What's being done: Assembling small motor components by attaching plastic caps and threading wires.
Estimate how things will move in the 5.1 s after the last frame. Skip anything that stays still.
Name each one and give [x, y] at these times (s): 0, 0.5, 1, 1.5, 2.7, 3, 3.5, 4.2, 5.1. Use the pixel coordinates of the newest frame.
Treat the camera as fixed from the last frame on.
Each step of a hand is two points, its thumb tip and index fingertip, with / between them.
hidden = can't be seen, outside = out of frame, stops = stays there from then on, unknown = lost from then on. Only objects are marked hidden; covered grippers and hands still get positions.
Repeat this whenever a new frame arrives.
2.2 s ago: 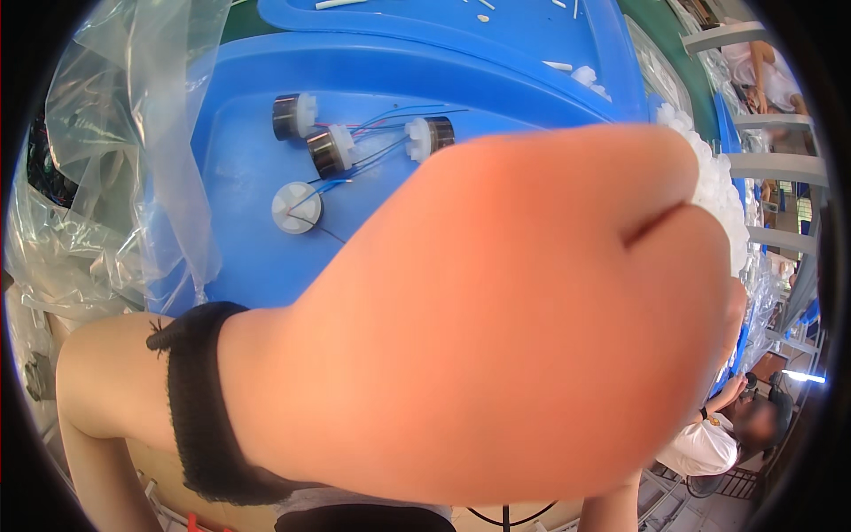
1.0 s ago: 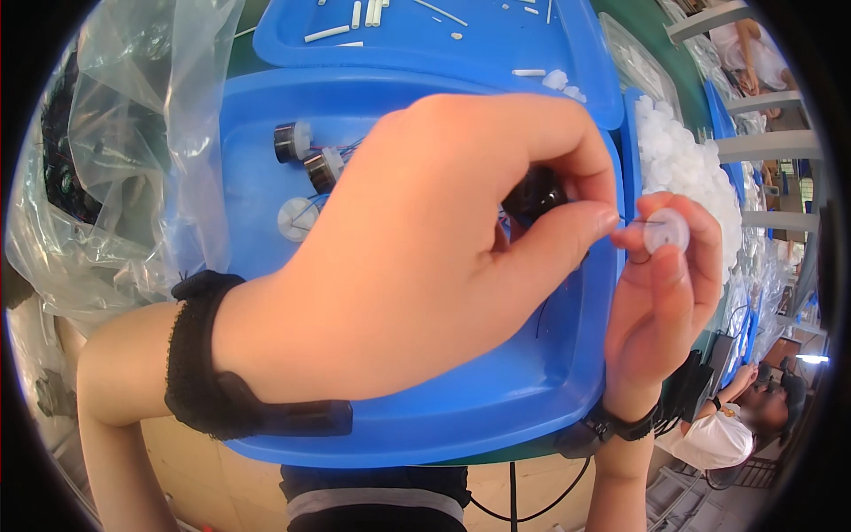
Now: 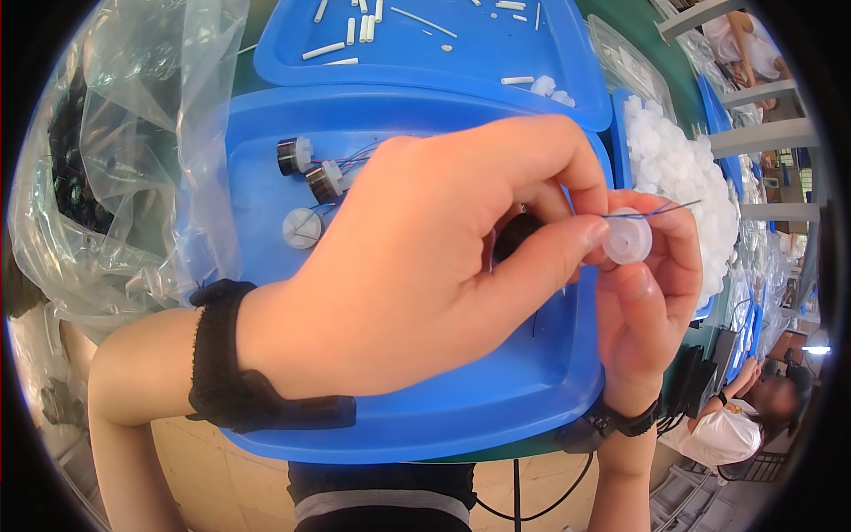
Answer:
black motor with thin wires: [517, 237] [501, 240] [497, 235] hidden hidden hidden hidden hidden hidden
translucent white plastic cap: [626, 237] [648, 230] [649, 235] [640, 225] [637, 240] [638, 238] [644, 245] [654, 255] [638, 256]
left hand: [561, 227]/[572, 218] [552, 236]/[560, 237] [546, 212]/[556, 211] [553, 223]/[567, 223] [554, 208]/[582, 217] unknown
right hand: [635, 282]/[636, 189] [667, 262]/[653, 173] [667, 269]/[655, 175] [660, 256]/[636, 171] [621, 260]/[624, 175] [619, 264]/[627, 173] [623, 263]/[626, 176] [683, 313]/[644, 193] [634, 296]/[625, 193]

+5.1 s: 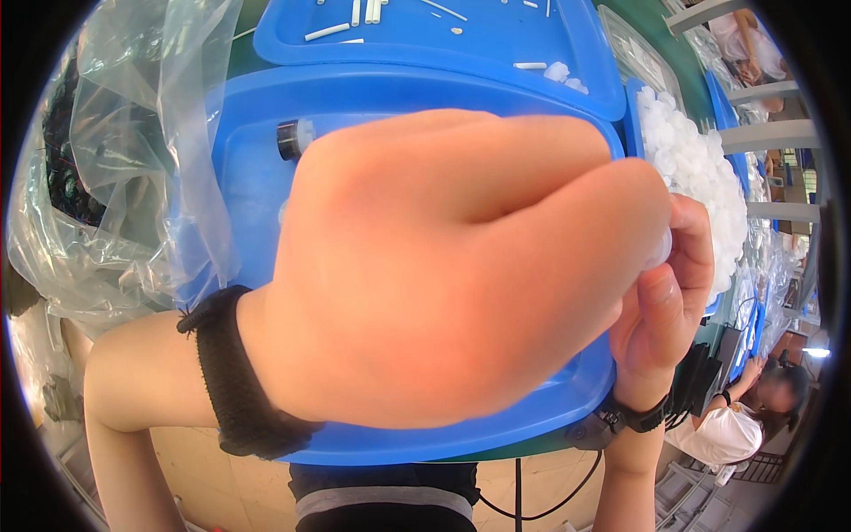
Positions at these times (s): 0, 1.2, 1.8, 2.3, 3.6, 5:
translucent white plastic cap: [661, 249] hidden hidden hidden [721, 168] [556, 48]
translucent white plastic cap: [557, 72] [557, 72] [557, 72] [557, 72] [557, 72] [696, 222]
left hand: [566, 208]/[612, 220] [565, 210]/[610, 218] [559, 204]/[595, 209] [550, 203]/[595, 210] [574, 123]/[597, 119] [606, 223]/[630, 221]
right hand: [658, 291]/[646, 183] [648, 274]/[642, 179] [619, 268]/[626, 179] [617, 265]/[623, 182] [725, 193]/[719, 144] [710, 253]/[687, 161]

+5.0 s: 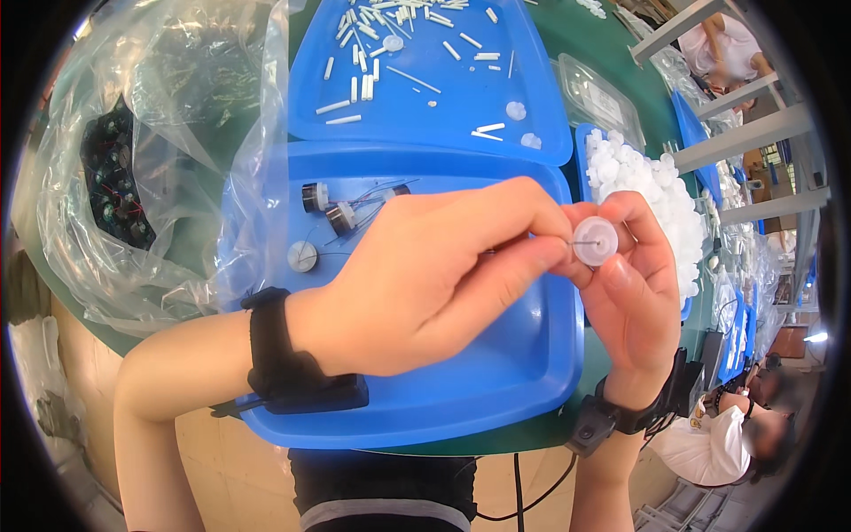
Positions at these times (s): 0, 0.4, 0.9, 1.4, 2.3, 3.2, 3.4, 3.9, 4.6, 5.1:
translucent white plastic cap: [594, 241] [598, 268] [592, 279] [594, 279] [592, 278] [590, 278] [589, 280] [587, 268] hidden hidden
left hand: [526, 250]/[546, 247] [540, 282]/[546, 284] [522, 275]/[532, 277] [518, 281]/[528, 279] [522, 276]/[531, 271] [517, 271]/[535, 269] [518, 271]/[536, 269] [516, 268]/[540, 256] [509, 274]/[548, 243] [516, 267]/[548, 250]
right hand: [612, 260]/[595, 199] [605, 319]/[618, 240] [582, 343]/[618, 263] [582, 337]/[618, 268] [577, 324]/[606, 268] [572, 328]/[604, 257] [569, 322]/[602, 260] [569, 303]/[600, 251] [561, 309]/[604, 256] [554, 314]/[592, 259]

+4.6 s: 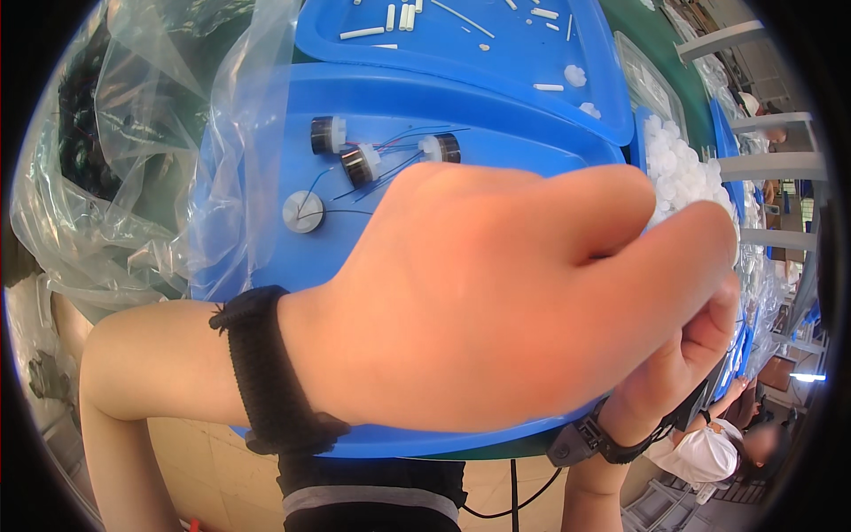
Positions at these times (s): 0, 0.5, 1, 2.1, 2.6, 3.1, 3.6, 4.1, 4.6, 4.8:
translucent white plastic cap: hidden hidden [675, 274] hidden hidden hidden hidden hidden [646, 267] [643, 273]
left hand: [581, 267]/[647, 237] [589, 260]/[643, 246] [591, 240]/[638, 230] [594, 239]/[641, 237] [573, 242]/[614, 230] [573, 238]/[620, 231] [576, 242]/[629, 236] [577, 267]/[629, 251] [607, 244]/[627, 234] [617, 248]/[633, 242]
right hand: [625, 319]/[682, 263] [615, 322]/[667, 264] [650, 323]/[670, 233] [645, 300]/[677, 244] [644, 298]/[676, 247] [642, 304]/[673, 253] [650, 313]/[670, 254] [639, 298]/[657, 258] [620, 299]/[685, 247] [610, 301]/[682, 266]

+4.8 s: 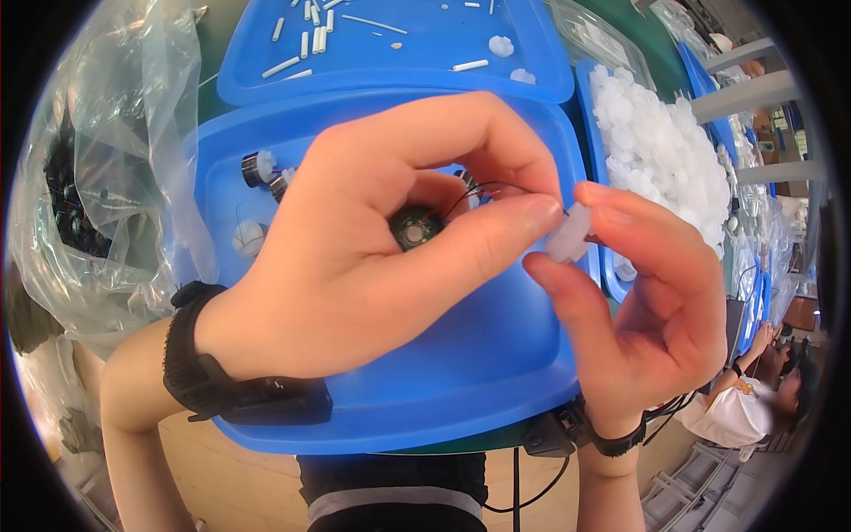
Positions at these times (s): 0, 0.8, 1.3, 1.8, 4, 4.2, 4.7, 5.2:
black motor with thin wires: [416, 227] [403, 230] hidden hidden [406, 208] [414, 214] [403, 204] [436, 278]
translucent white plastic cap: [570, 234] [591, 240] [627, 269] [621, 251] [580, 183] [592, 176] [616, 175] [601, 213]
left hand: [516, 213]/[539, 202] [512, 212]/[537, 156] [496, 222]/[556, 219] [503, 214]/[539, 188] [519, 206]/[517, 196] [517, 215]/[520, 203] [506, 217]/[512, 206] [493, 217]/[537, 207]
right hand: [545, 272]/[613, 216] [562, 324]/[619, 209] [613, 375]/[648, 201] [620, 334]/[635, 198] [595, 222]/[585, 181] [592, 222]/[586, 187] [628, 206]/[608, 177] [590, 252]/[614, 158]

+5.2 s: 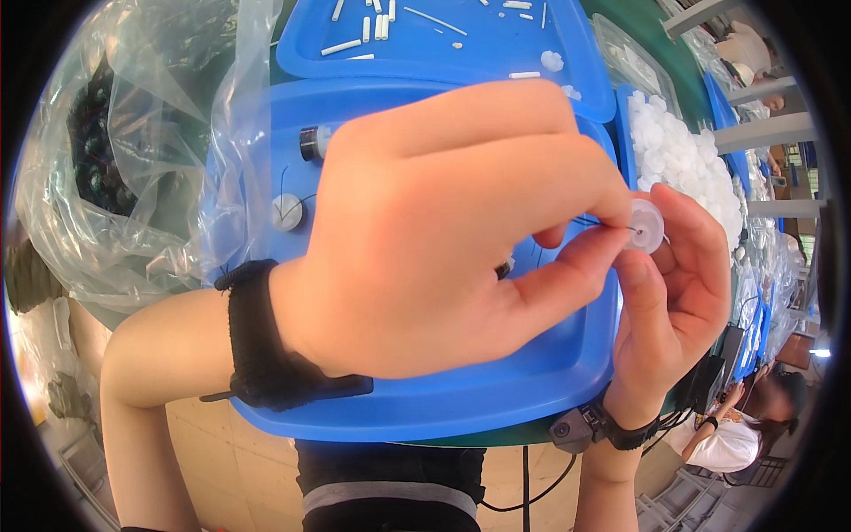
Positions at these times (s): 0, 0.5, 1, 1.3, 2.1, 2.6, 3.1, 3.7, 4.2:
translucent white plastic cap: [642, 226] [638, 237] [634, 239] [633, 242] [632, 234] [627, 228] [621, 238] [639, 252] [651, 266]
left hand: [557, 218]/[601, 214] [548, 212]/[594, 211] [558, 228]/[565, 223] [561, 233]/[568, 228] [535, 206]/[561, 194] [544, 223]/[550, 209] [546, 217]/[572, 198] [563, 219]/[590, 218] [581, 219]/[620, 232]
right hand: [631, 259]/[657, 180] [622, 271]/[654, 197] [613, 267]/[645, 206] [615, 264]/[640, 209] [612, 255]/[635, 194] [607, 256]/[637, 194] [603, 281]/[639, 204] [619, 306]/[656, 212] [623, 314]/[668, 218]

